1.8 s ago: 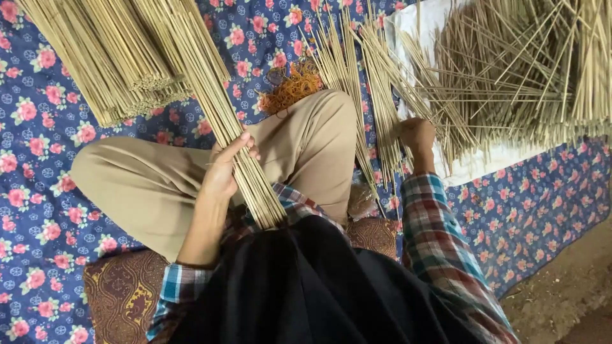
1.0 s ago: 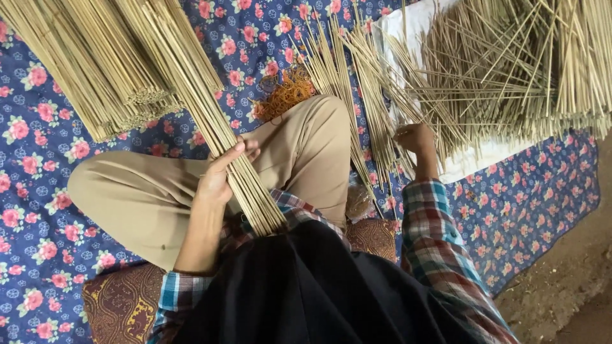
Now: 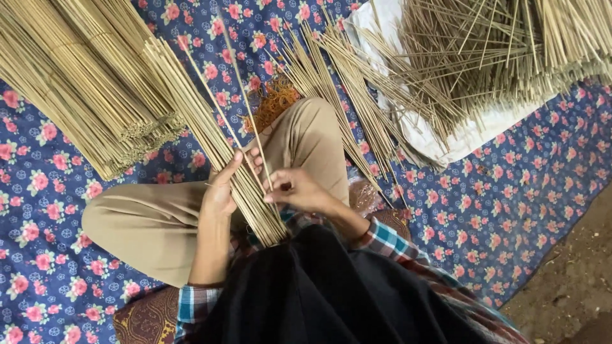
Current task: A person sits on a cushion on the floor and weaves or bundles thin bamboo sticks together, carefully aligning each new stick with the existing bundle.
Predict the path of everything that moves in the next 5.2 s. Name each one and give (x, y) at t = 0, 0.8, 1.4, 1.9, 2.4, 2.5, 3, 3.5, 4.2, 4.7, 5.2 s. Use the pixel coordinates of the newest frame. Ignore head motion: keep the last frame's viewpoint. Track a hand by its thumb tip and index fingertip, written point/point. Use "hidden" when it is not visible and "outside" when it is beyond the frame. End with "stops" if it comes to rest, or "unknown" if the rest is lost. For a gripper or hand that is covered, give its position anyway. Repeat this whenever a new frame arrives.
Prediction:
thick bundle of bamboo sticks: (215, 143) (200, 141) (209, 142) (209, 141) (204, 147) (204, 147) (211, 144) (209, 142) (209, 145) (216, 144) (219, 135)
left hand: (246, 156)/(248, 154) (223, 152)/(225, 151) (234, 157)/(233, 154) (241, 153)/(239, 154) (231, 159)/(228, 154) (231, 158)/(227, 152) (235, 153)/(236, 150) (231, 155)/(232, 150) (235, 161)/(234, 152) (243, 157)/(240, 147) (238, 156)/(238, 153)
right hand: (264, 204)/(263, 186) (389, 124)/(388, 118) (390, 129)/(388, 124) (272, 156)/(262, 151) (309, 105)/(306, 104) (326, 98)/(323, 78) (286, 221)/(282, 217) (258, 214)/(265, 198) (400, 136)/(405, 138) (304, 145)/(300, 133) (267, 211)/(272, 198)

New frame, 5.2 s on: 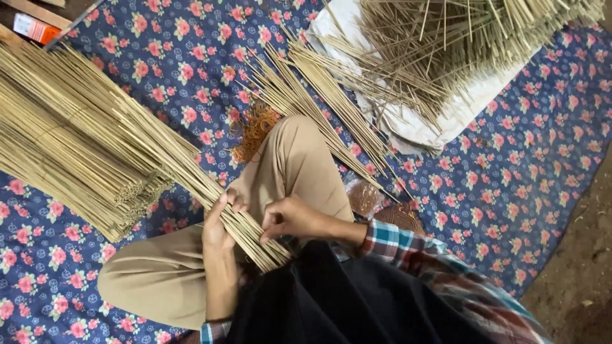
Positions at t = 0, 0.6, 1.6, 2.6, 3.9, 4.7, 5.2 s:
left hand: (225, 195)/(225, 192) (221, 201)/(220, 190) (220, 199)/(219, 189) (220, 192)/(223, 191) (228, 194)/(218, 181) (228, 193)/(222, 184) (233, 193)/(224, 177)
right hand: (262, 244)/(264, 229) (365, 128)/(363, 124) (375, 144)/(371, 148) (243, 223)/(243, 221) (357, 119)/(344, 113) (384, 76)/(381, 76) (345, 84)/(345, 87)

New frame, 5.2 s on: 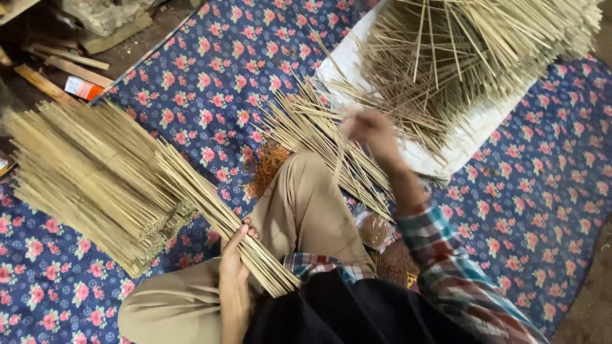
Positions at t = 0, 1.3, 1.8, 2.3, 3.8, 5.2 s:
thick bundle of bamboo sticks: (224, 221) (224, 218) (227, 219) (229, 218) (230, 220) (202, 192)
left hand: (248, 228)/(240, 212) (246, 225)/(242, 221) (248, 226)/(241, 220) (249, 225)/(244, 219) (250, 222)/(247, 215) (234, 214)/(228, 198)
right hand: (347, 126)/(346, 129) (385, 129)/(387, 128) (374, 137)/(374, 141) (393, 151)/(389, 152) (387, 121)/(386, 116) (267, 238)/(262, 233)

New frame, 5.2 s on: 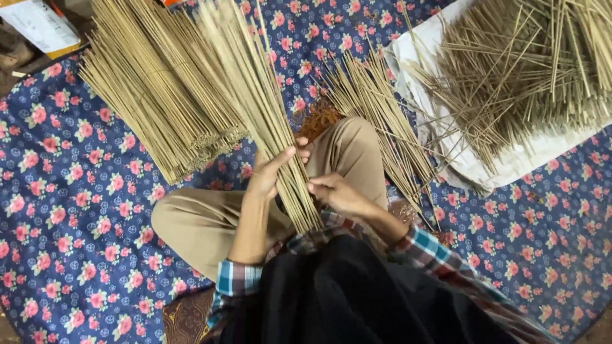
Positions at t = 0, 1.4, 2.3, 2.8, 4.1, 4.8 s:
thick bundle of bamboo sticks: (265, 119) (207, 142) (265, 166) (247, 55) (258, 44) (274, 53)
left hand: (295, 147)/(290, 132) (251, 121)/(239, 129) (270, 144)/(276, 132) (283, 79)/(262, 81) (268, 68)/(243, 75) (293, 184)/(296, 182)
right hand: (307, 186)/(301, 181) (269, 158)/(261, 164) (292, 148)/(266, 145) (268, 129)/(279, 104) (306, 80)/(309, 66) (408, 137)/(408, 132)

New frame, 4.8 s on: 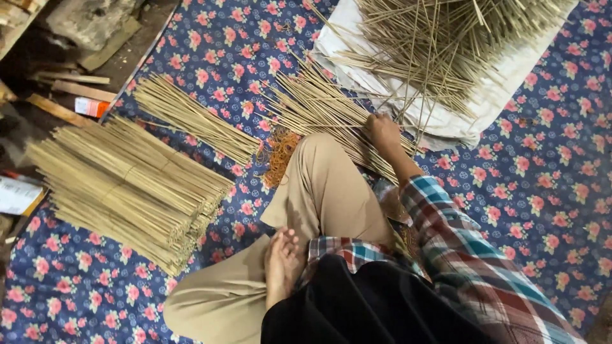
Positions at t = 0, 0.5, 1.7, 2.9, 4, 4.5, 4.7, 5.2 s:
thin bunch of bamboo sticks: hidden (400, 66) (197, 317) (227, 213) (242, 199) (257, 196) (254, 200) (238, 208)
left hand: (282, 235)/(285, 229) (292, 240)/(298, 228) (258, 276)/(276, 264) (264, 246)/(269, 235) (269, 226)/(272, 211) (293, 239)/(300, 229) (288, 235)/(292, 223) (248, 214)/(259, 210)
right hand: (373, 131)/(371, 127) (401, 93)/(396, 88) (297, 204)/(271, 220) (389, 118)/(391, 106) (284, 238)/(281, 230) (307, 275)/(304, 269) (294, 271)/(292, 266) (308, 222)/(306, 221)

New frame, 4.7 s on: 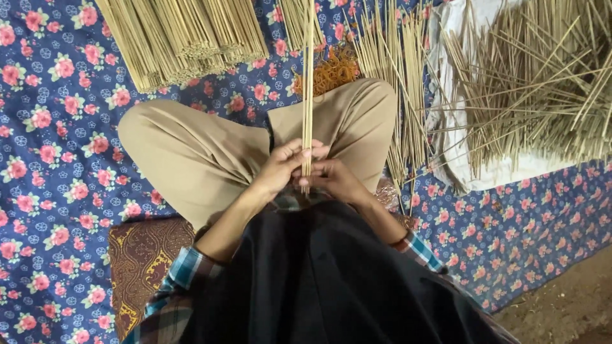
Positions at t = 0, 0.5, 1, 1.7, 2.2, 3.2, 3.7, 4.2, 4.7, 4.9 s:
thin bunch of bamboo sticks: (308, 94) (278, 86) (285, 83) (283, 88) (280, 87) (276, 89) (282, 84) (273, 81) (280, 84) (273, 88)
left hand: (311, 150)/(319, 143) (281, 100)/(295, 106) (294, 121)/(309, 118) (293, 126)/(306, 124) (287, 115)/(295, 115) (288, 121)/(298, 121) (295, 125)/(301, 125) (285, 112)/(292, 107) (289, 118)/(301, 119) (282, 119)/(292, 118)
right hand: (295, 184)/(292, 179) (336, 154)/(333, 151) (430, 92)/(430, 89) (430, 124)/(432, 119) (295, 179)/(305, 176) (427, 136)/(427, 126) (310, 141)/(318, 135) (415, 119)/(416, 115) (403, 136)/(403, 134) (404, 138)/(405, 136)

